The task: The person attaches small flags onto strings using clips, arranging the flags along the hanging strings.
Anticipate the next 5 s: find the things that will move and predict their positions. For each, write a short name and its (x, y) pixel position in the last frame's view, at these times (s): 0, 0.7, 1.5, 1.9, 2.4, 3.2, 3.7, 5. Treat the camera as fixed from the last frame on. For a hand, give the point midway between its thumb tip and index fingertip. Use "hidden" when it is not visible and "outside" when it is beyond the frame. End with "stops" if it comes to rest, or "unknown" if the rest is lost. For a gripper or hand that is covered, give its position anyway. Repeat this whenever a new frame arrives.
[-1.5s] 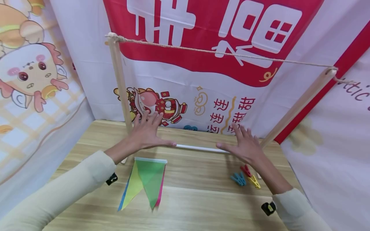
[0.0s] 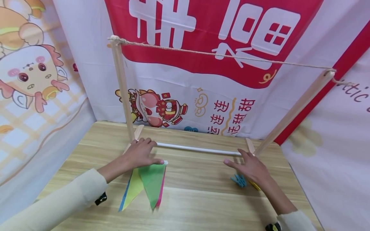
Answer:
green triangular flag: (151, 179) (151, 179) (151, 179) (152, 180) (152, 180) (157, 174) (155, 170) (163, 138)
red clothespin: (247, 169) (247, 169) (247, 169) (248, 167) (248, 165) (249, 161) (249, 158) (242, 144)
left hand: (157, 153) (152, 161) (148, 163) (147, 162) (146, 161) (150, 157) (152, 153) (154, 124)
right hand: (229, 154) (234, 162) (240, 170) (240, 169) (240, 168) (242, 162) (240, 161) (234, 138)

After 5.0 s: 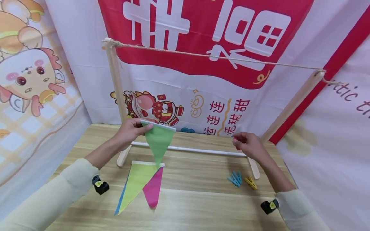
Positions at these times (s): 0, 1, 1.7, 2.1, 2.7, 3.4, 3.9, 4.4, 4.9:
green triangular flag: (158, 139) (160, 118) (163, 107) (163, 101) (162, 91) (158, 80) (156, 76) stops
red clothespin: (236, 144) (221, 122) (213, 110) (209, 101) (203, 93) (192, 83) (186, 69) (174, 53) (170, 43)
left hand: (150, 126) (149, 104) (149, 92) (150, 84) (147, 73) (141, 59) (137, 55) stops
right hand: (229, 138) (214, 118) (207, 104) (203, 95) (196, 86) (185, 75) (181, 59) (169, 44) (166, 33)

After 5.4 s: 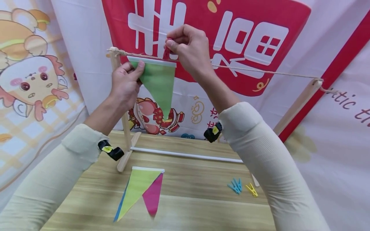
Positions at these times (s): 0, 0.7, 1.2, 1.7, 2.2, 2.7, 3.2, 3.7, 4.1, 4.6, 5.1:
red clothespin: (167, 51) (164, 57) stops
left hand: (141, 60) (142, 59) (142, 59) (143, 59) (142, 63) (144, 68) (149, 75) (150, 81) (154, 88) (154, 95) (155, 101)
right hand: (166, 39) (159, 45) (159, 47) (158, 49) (167, 49) (183, 49) (190, 47) (194, 59) (197, 69) (202, 82) (206, 95)

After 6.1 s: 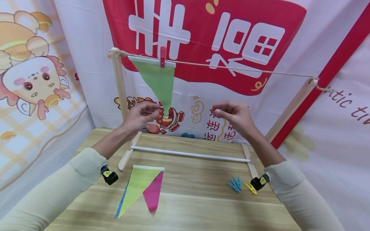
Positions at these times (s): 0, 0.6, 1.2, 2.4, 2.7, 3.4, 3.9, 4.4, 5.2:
left hand: (157, 110) (157, 118) (158, 124) (156, 138) (155, 141) (155, 145) (153, 148) (151, 153) (148, 161)
right hand: (211, 109) (214, 116) (217, 123) (221, 137) (222, 142) (225, 150) (229, 156) (231, 162) (237, 170)

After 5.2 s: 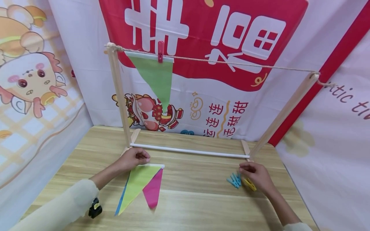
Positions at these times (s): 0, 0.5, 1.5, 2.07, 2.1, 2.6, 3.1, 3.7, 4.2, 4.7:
yellow triangular flag: (138, 180) (138, 180) (138, 180) (139, 180) (139, 180) (138, 180) (140, 180) (142, 176) (146, 172) (157, 163)
yellow clothespin: (249, 184) (249, 184) (250, 183) (249, 182) (249, 182) (249, 178) (248, 176) (249, 174) (247, 167) (245, 163)
left hand: (147, 159) (145, 162) (143, 164) (143, 165) (143, 165) (143, 163) (146, 163) (151, 162) (154, 159) (159, 152)
right hand: (237, 167) (243, 171) (241, 177) (240, 177) (240, 176) (241, 172) (241, 171) (242, 169) (240, 163) (238, 159)

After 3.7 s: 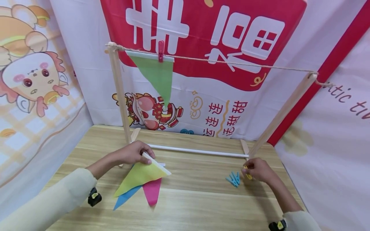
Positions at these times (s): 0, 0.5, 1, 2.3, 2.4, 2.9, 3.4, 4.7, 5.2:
yellow triangular flag: (142, 175) (146, 170) (157, 161) (172, 144) (173, 143) (179, 131) (181, 123) (185, 104) (186, 95)
yellow clothespin: (247, 173) (246, 166) (244, 162) (242, 147) (242, 146) (238, 139) (237, 132) (232, 113) (230, 106)
left hand: (151, 160) (154, 157) (159, 151) (166, 136) (167, 135) (171, 122) (174, 113) (178, 91) (179, 81)
right hand: (241, 168) (239, 162) (237, 158) (234, 144) (234, 143) (231, 138) (229, 130) (225, 110) (222, 104)

